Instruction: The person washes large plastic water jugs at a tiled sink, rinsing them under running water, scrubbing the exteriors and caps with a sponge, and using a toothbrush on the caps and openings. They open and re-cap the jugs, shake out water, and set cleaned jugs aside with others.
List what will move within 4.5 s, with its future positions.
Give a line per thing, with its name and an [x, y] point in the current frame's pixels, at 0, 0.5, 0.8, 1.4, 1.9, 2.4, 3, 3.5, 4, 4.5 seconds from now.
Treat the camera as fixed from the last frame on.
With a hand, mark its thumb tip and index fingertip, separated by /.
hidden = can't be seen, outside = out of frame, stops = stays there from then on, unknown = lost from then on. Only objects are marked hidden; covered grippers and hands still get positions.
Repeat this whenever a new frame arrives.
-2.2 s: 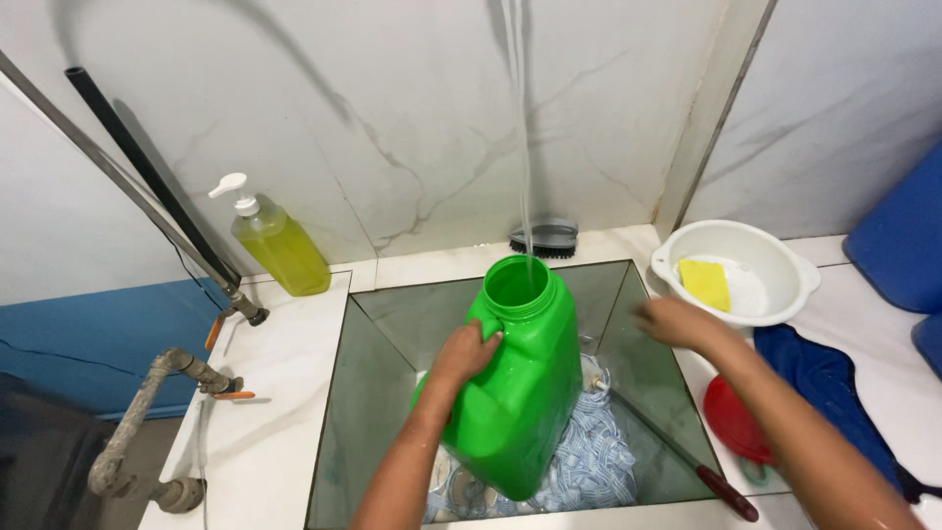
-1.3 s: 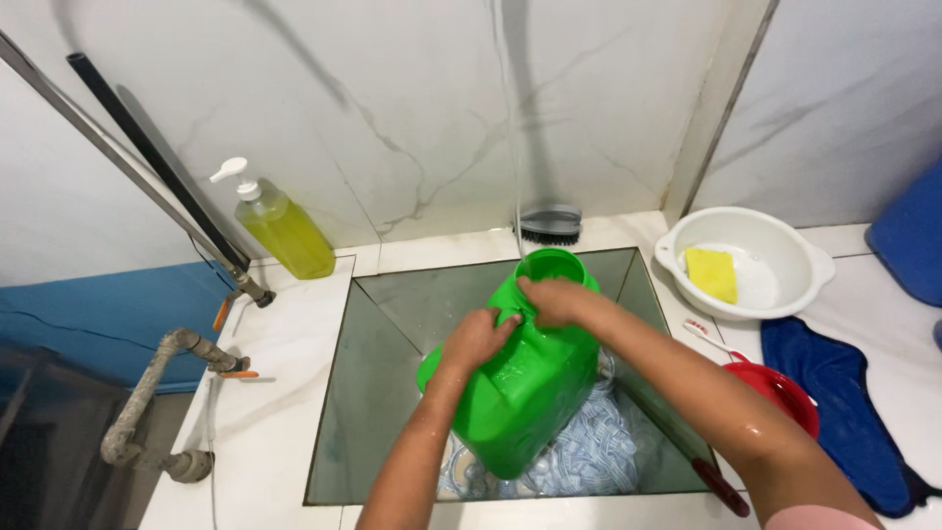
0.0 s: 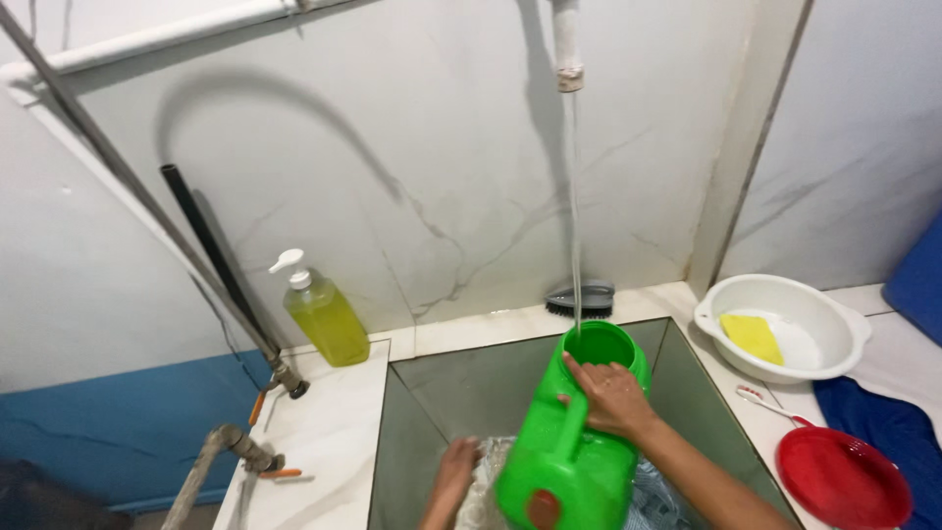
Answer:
green jug with small red spout cap: [577, 442] [504, 384] [426, 367] [448, 357] [445, 359] [454, 359] [543, 358] [557, 370] [547, 367] [550, 360]
orange valve lever: [281, 473] [281, 473] hidden hidden hidden hidden hidden [233, 458] hidden hidden
left hand: [480, 432]/[484, 438] [392, 484]/[425, 482] [266, 473]/[287, 460] [289, 468]/[315, 454] [280, 466]/[301, 456] [298, 463]/[309, 464] [305, 315]/[310, 302] [217, 425]/[231, 424] [247, 437]/[223, 436] [303, 463]/[272, 446]
right hand: [555, 396]/[557, 349] [546, 253]/[561, 227] [555, 249]/[565, 228] [555, 239]/[564, 220] [546, 248]/[557, 237] [548, 252]/[558, 248] [589, 382]/[578, 384] [577, 412]/[569, 414] stops

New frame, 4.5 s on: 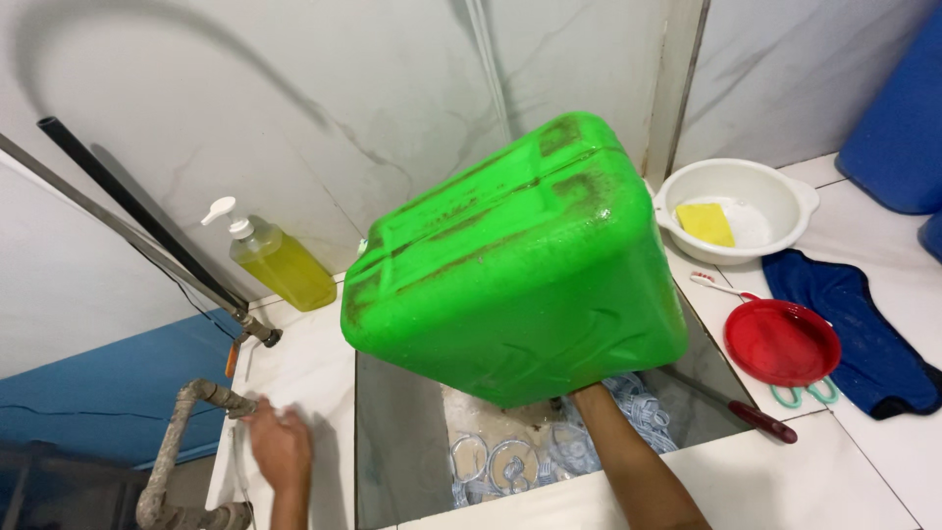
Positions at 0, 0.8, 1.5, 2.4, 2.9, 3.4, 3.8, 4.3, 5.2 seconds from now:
green jug with small red spout cap: [515, 272] [497, 244] [569, 358] [457, 388] [441, 365] [421, 368] [421, 366] [428, 369] [497, 392]
gray scrub brush: hidden hidden [538, 211] [535, 218] [543, 242] [553, 269] [549, 297] [549, 246] [565, 208]
left hand: [285, 400]/[252, 389] [280, 358]/[294, 345] [549, 318]/[540, 306] [349, 453]/[342, 426] [312, 436]/[308, 420] [301, 426]/[296, 414] [308, 440]/[308, 429] [302, 469]/[305, 440] [466, 382]/[462, 366]
right hand: [545, 318]/[540, 316] [577, 284]/[569, 278] [559, 288]/[550, 267] [521, 229]/[528, 210] [529, 300]/[511, 320] [556, 247]/[530, 254] [544, 267]/[520, 277] [546, 246]/[541, 253] [743, 365]/[740, 352]

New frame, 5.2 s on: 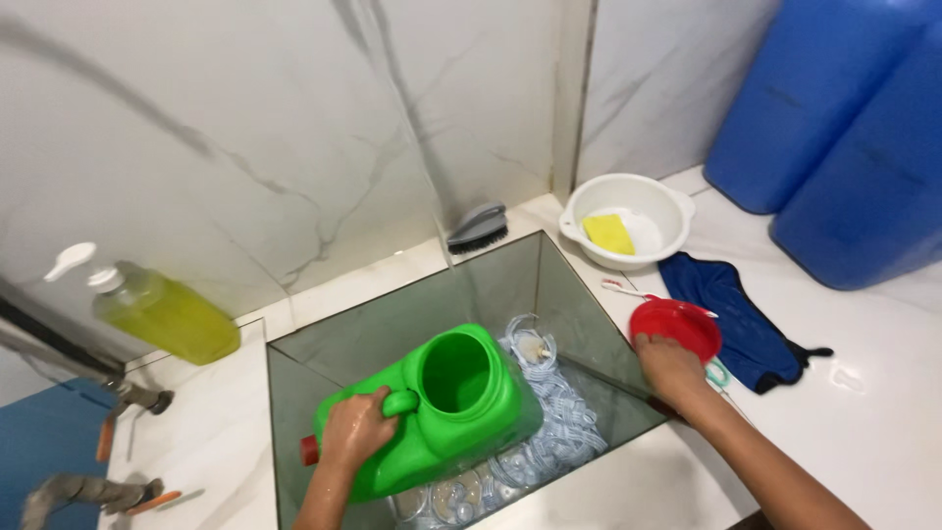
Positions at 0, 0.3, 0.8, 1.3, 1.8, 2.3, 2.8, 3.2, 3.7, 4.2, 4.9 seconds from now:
green jug with small red spout cap: [427, 420] [422, 432] [423, 428] [478, 398] [478, 408] [851, 324] outside outside hidden hidden hidden
large red jug lid: [676, 330] [483, 287] [493, 297] [544, 335] [537, 344] outside outside hidden hidden hidden hidden
left hand: [393, 415]/[387, 398] [399, 435]/[398, 415] [409, 428]/[403, 414] [474, 370]/[470, 366] [469, 367]/[467, 361] [765, 145]/[741, 115] outside [895, 230]/[892, 196] outside unknown
right hand: [646, 358]/[642, 346] [504, 332]/[482, 318] [474, 272]/[486, 251] [554, 300]/[559, 283] [549, 303]/[564, 290] [833, 369]/[860, 334] [886, 403]/outside outside [453, 519]/[430, 472] outside unknown

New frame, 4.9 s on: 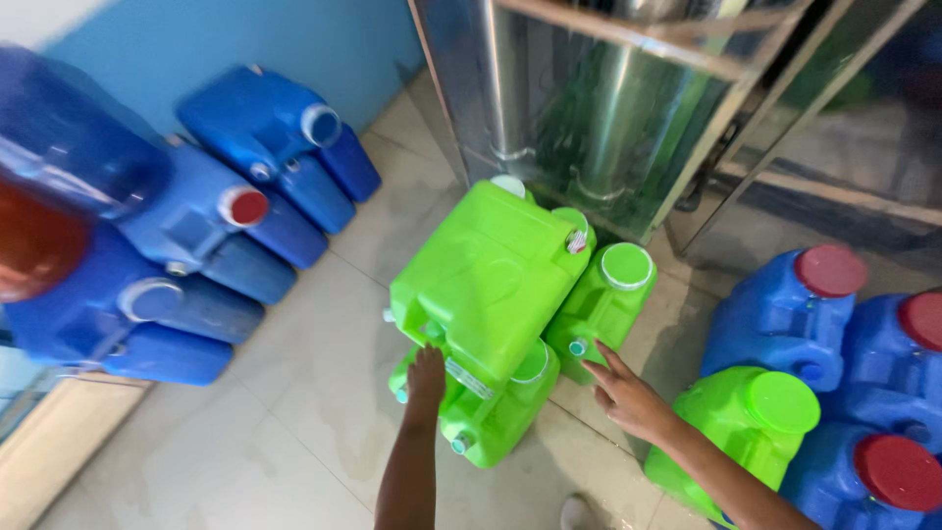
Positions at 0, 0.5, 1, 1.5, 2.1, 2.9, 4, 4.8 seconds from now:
lime green jug with green lid: [486, 280] [513, 329] outside hidden hidden hidden hidden hidden
white and blue plastic lid seal: [469, 380] [555, 423] outside hidden hidden hidden hidden hidden
left hand: [441, 362]/[439, 335] [507, 411]/[503, 395] outside unknown
right hand: [602, 396]/[588, 364] [659, 435]/[648, 405] outside unknown

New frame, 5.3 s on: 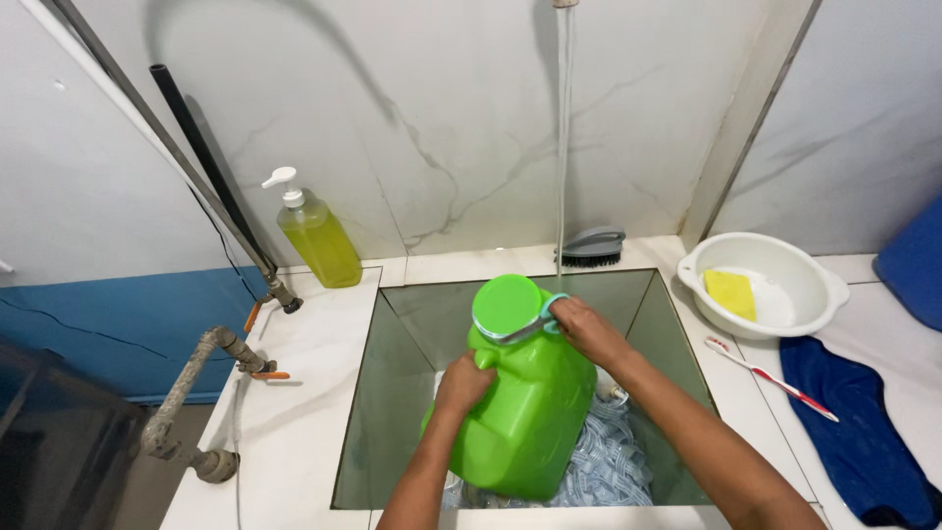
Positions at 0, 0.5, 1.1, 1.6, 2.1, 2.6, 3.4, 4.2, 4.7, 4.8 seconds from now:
lime green jug with green lid: [523, 397] [504, 400] [514, 400] [523, 393] [528, 398] [517, 416] [514, 407] [514, 409] [521, 391] [517, 392]
teal-handled scissors: [545, 314] [555, 346] [512, 305] [530, 317] [533, 316] [716, 234] [531, 275] [590, 296] [553, 322] [581, 345]
white and blue plastic lid seal: [508, 336] [459, 328] [489, 334] [513, 325] [507, 330] [641, 286] hidden hidden hidden hidden
left hand: [492, 373]/[479, 359] [466, 360]/[464, 372] [487, 372]/[473, 367] [500, 360]/[493, 357] [519, 367]/[506, 358] [486, 412]/[483, 391] [483, 388]/[474, 375] [474, 385]/[467, 378] [504, 320]/[506, 322] [501, 317]/[502, 320]
right hand: [558, 325]/[555, 314] [570, 354]/[564, 341] [524, 312]/[524, 300] [547, 325]/[546, 311] [532, 336]/[529, 325] [692, 240]/[693, 238] [531, 291]/[523, 288] [583, 304]/[599, 305] [545, 328]/[554, 337] [575, 342]/[569, 358]

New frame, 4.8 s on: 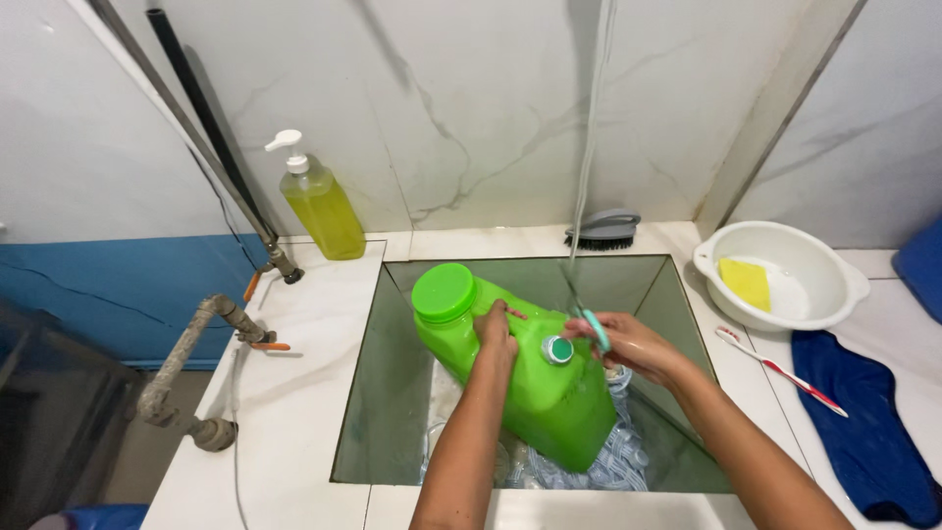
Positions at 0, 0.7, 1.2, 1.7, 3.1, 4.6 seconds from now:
lime green jug with green lid: [518, 368] [524, 364] [531, 363] [544, 298] [520, 380] [573, 384]
teal-handled scissors: [590, 322] [598, 375] [569, 354] [586, 345] [814, 443] [833, 444]
yellow sponge: [743, 283] [743, 283] [743, 283] [743, 283] [743, 283] [627, 272]
left hand: [506, 292]/[507, 296] [532, 296]/[534, 299] [535, 292]/[540, 303] [599, 292]/[600, 311] [492, 353]/[491, 355] [595, 370]/[565, 363]
right hand: [581, 320]/[573, 337] [608, 364]/[600, 395] [583, 372]/[581, 350] [572, 358]/[574, 339] [805, 448]/[820, 428] [596, 298]/[599, 300]

